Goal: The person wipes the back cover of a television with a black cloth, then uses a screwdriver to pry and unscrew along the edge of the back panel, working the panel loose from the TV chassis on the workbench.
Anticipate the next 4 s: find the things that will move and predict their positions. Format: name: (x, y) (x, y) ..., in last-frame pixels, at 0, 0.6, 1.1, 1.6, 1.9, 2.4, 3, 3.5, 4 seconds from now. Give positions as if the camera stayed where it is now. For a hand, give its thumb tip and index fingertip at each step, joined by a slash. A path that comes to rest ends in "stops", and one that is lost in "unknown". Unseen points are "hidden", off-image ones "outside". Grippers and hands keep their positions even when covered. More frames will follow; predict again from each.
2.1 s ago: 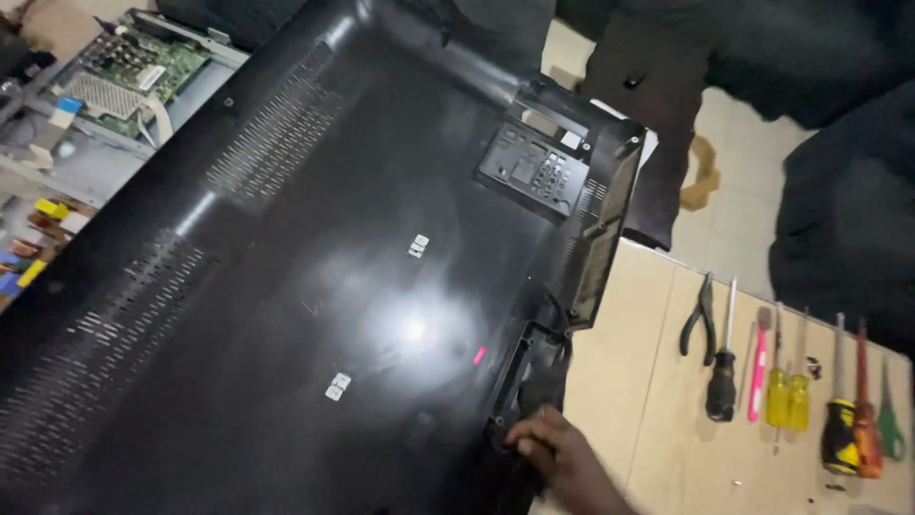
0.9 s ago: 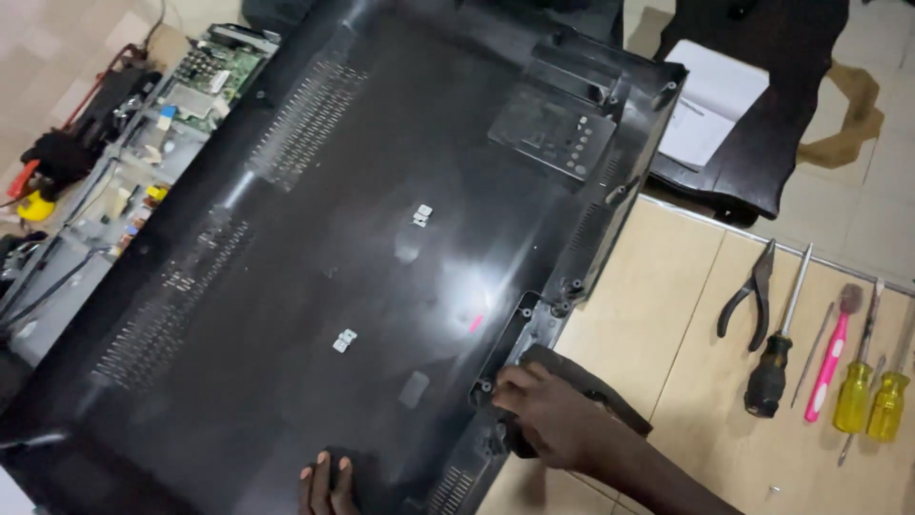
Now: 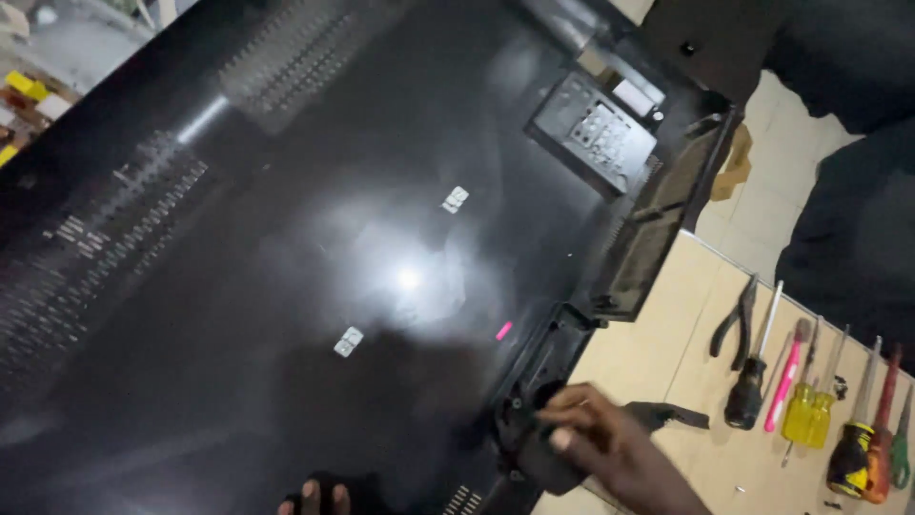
black cloth: (555, 446) (586, 448) (524, 513) (517, 489) (521, 491) (519, 490) (514, 490) (520, 495) (480, 478)
right hand: (556, 442)/(551, 417) (574, 447)/(592, 395) outside/(574, 507) (535, 474)/(537, 453) (545, 476)/(539, 448) (546, 484)/(534, 453) (550, 481)/(539, 457) (549, 490)/(536, 465) (548, 488)/(534, 465)

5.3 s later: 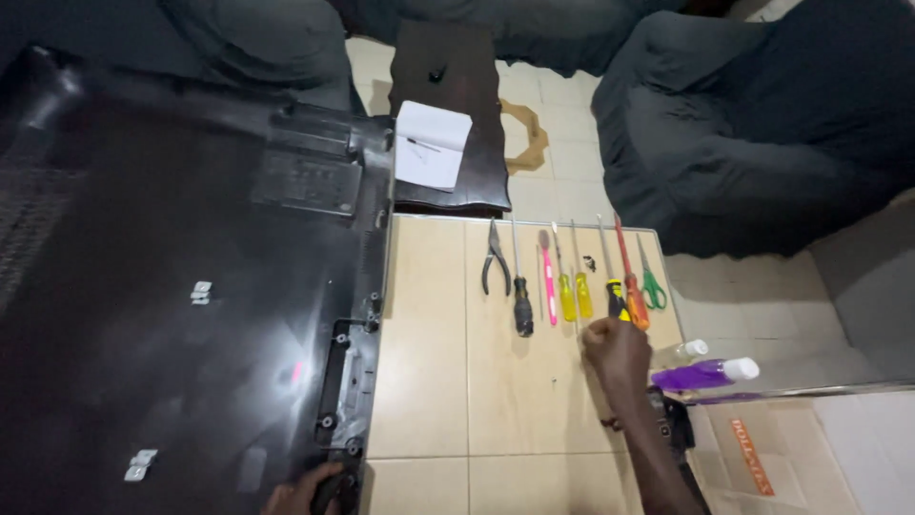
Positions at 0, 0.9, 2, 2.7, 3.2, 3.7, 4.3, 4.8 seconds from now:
black cloth: (332, 495) (353, 489) (323, 477) (338, 476) (341, 477) (337, 472) (340, 470) (327, 482)
thin metal screwdriver shaft: (580, 326) (564, 374) (356, 448) (361, 447) (362, 445) (357, 446) (360, 441) (353, 444)
left hand: (334, 507)/(332, 467) (346, 483)/(350, 459) (339, 486)/(335, 451) (348, 492)/(339, 449) (333, 510)/(341, 449) (348, 496)/(337, 447) (345, 485)/(343, 441) (322, 507)/(334, 462)
right hand: (589, 341)/(587, 338) (600, 391)/(590, 384) (357, 468)/(343, 461) (364, 449)/(353, 444) (367, 443)/(359, 440) (368, 447)/(358, 450) (369, 443)/(364, 445) (364, 447)/(352, 440)

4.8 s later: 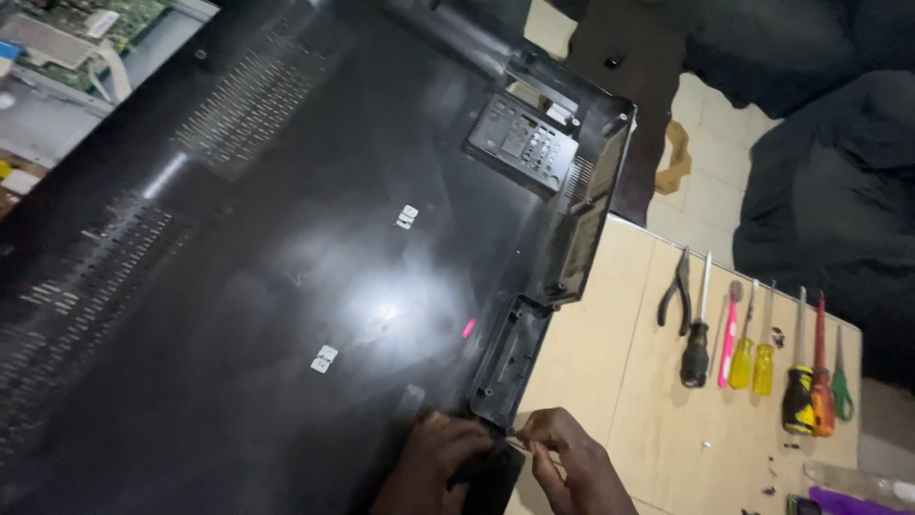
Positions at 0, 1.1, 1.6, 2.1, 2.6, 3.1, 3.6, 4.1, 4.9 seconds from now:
black cloth: (479, 466) (479, 471) (487, 460) (481, 470) (482, 472) (475, 473) (500, 472) (499, 475) (510, 472)
thin metal screwdriver shaft: (522, 445) (522, 449) (523, 444) (521, 447) (517, 448) (559, 446) (526, 456) (546, 458) (543, 460)
left hand: (470, 489)/(491, 450) (456, 488)/(485, 447) (490, 475)/(494, 432) (482, 477)/(493, 438) (468, 482)/(493, 439) (492, 488)/(493, 444) (471, 482)/(494, 436) (506, 497)/(512, 456) (520, 488)/(522, 462)
right hand: (532, 453)/(525, 441) (535, 445)/(530, 444) (532, 460)/(525, 451) (527, 432)/(530, 445) (527, 441)/(521, 446) (558, 452)/(557, 451) (499, 487)/(512, 450) (514, 490)/(523, 457) (508, 489)/(517, 460)

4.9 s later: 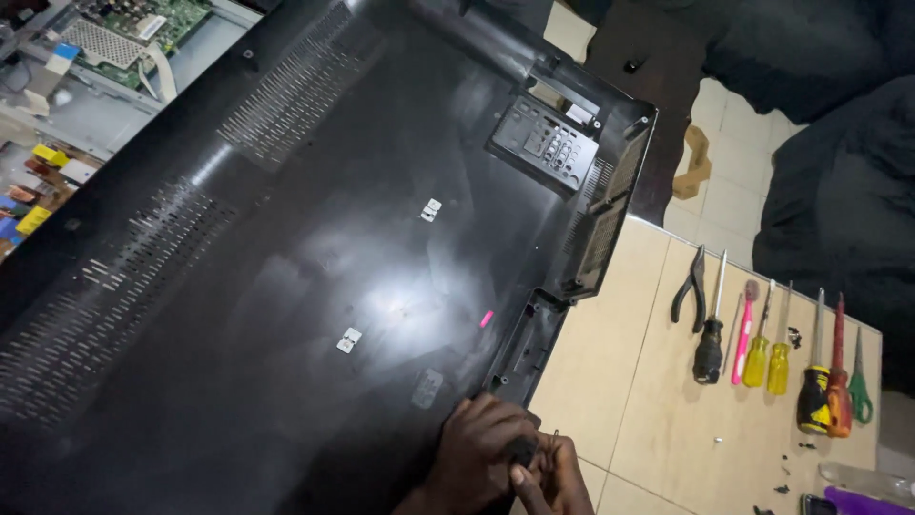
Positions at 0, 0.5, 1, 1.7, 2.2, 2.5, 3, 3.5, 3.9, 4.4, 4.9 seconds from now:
black cloth: (520, 452) (482, 463) (483, 465) (498, 460) (491, 414) (469, 443) (486, 461) (500, 457) (500, 472) (500, 466) (506, 463)
thin metal screwdriver shaft: (553, 446) (551, 448) (551, 444) (557, 445) (564, 439) (559, 449) (637, 429) (538, 439) (536, 444) (523, 440) (526, 439)
left hand: (530, 467)/(532, 442) (502, 433)/(540, 436) (513, 455)/(547, 439) (504, 447)/(541, 440) (501, 389)/(512, 386) (463, 440)/(475, 414) (468, 488)/(484, 435) (509, 471)/(509, 453) (533, 499)/(509, 454) (535, 491)/(513, 458) (506, 464)/(500, 439)
right hand: (518, 473)/(528, 447) (515, 483)/(516, 438) (515, 476)/(525, 442) (521, 481)/(527, 441) (525, 479)/(533, 434) (518, 488)/(529, 441) (643, 423)/(600, 436) (551, 458)/(537, 457) (540, 452)/(533, 444) (531, 471)/(513, 449) (550, 457)/(534, 456)

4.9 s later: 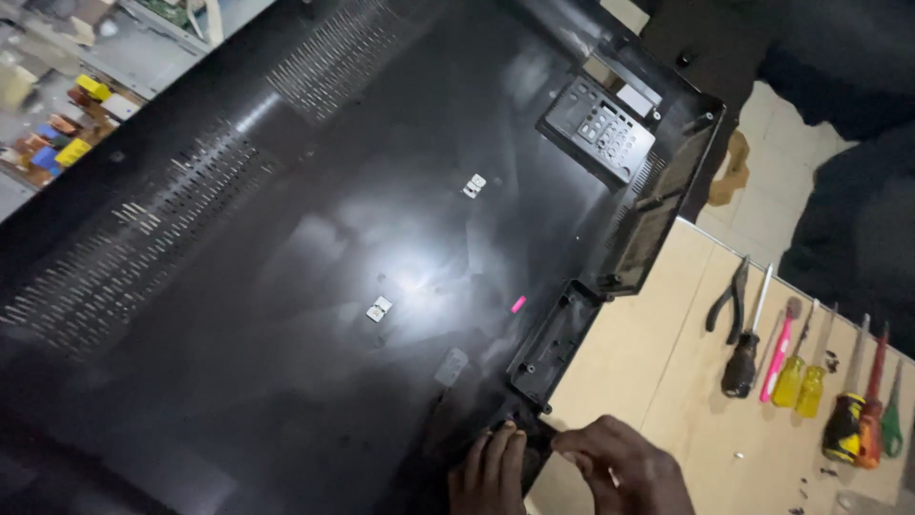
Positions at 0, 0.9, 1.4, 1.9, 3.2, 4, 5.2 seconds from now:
thin metal screwdriver shaft: (553, 439) (546, 433) (549, 438) (538, 431) (523, 408) (561, 436) (563, 446)
left hand: (522, 458)/(520, 433) (530, 456)/(528, 457) (532, 470)/(534, 465) (531, 460)/(530, 458) (521, 479)/(504, 489) (510, 495)/(528, 437) (513, 506)/(523, 452)
right hand: (577, 461)/(561, 457) (550, 459)/(540, 457) (565, 462)/(556, 468) (562, 468)/(534, 450) (519, 403)/(528, 401) (570, 432)/(573, 436) (566, 443)/(562, 449)

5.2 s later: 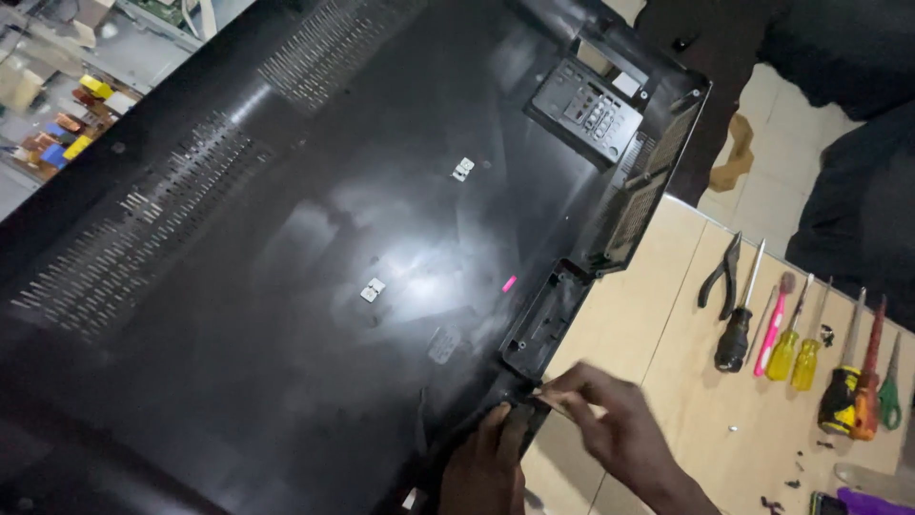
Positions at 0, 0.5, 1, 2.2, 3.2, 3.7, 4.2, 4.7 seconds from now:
black cloth: (508, 429) (503, 428) (510, 426) (520, 430) (526, 440) (519, 423) (520, 436) (526, 437)
thin metal screwdriver shaft: (552, 402) (553, 399) (541, 398) (557, 402) (540, 399) (517, 371) (613, 357) (552, 399)
left hand: (513, 470)/(520, 417) (517, 474)/(520, 414) (518, 455)/(523, 416) (535, 450)/(528, 417) (528, 445)/(531, 418) (543, 452)/(533, 395) (552, 463)/(529, 410) (536, 443)/(533, 423)
right hand: (554, 398)/(551, 405) (556, 418)/(551, 408) (547, 416)/(543, 410) (574, 407)/(568, 405) (561, 429)/(535, 411) (525, 400)/(527, 388) (623, 357)/(608, 351) (545, 412)/(534, 411)

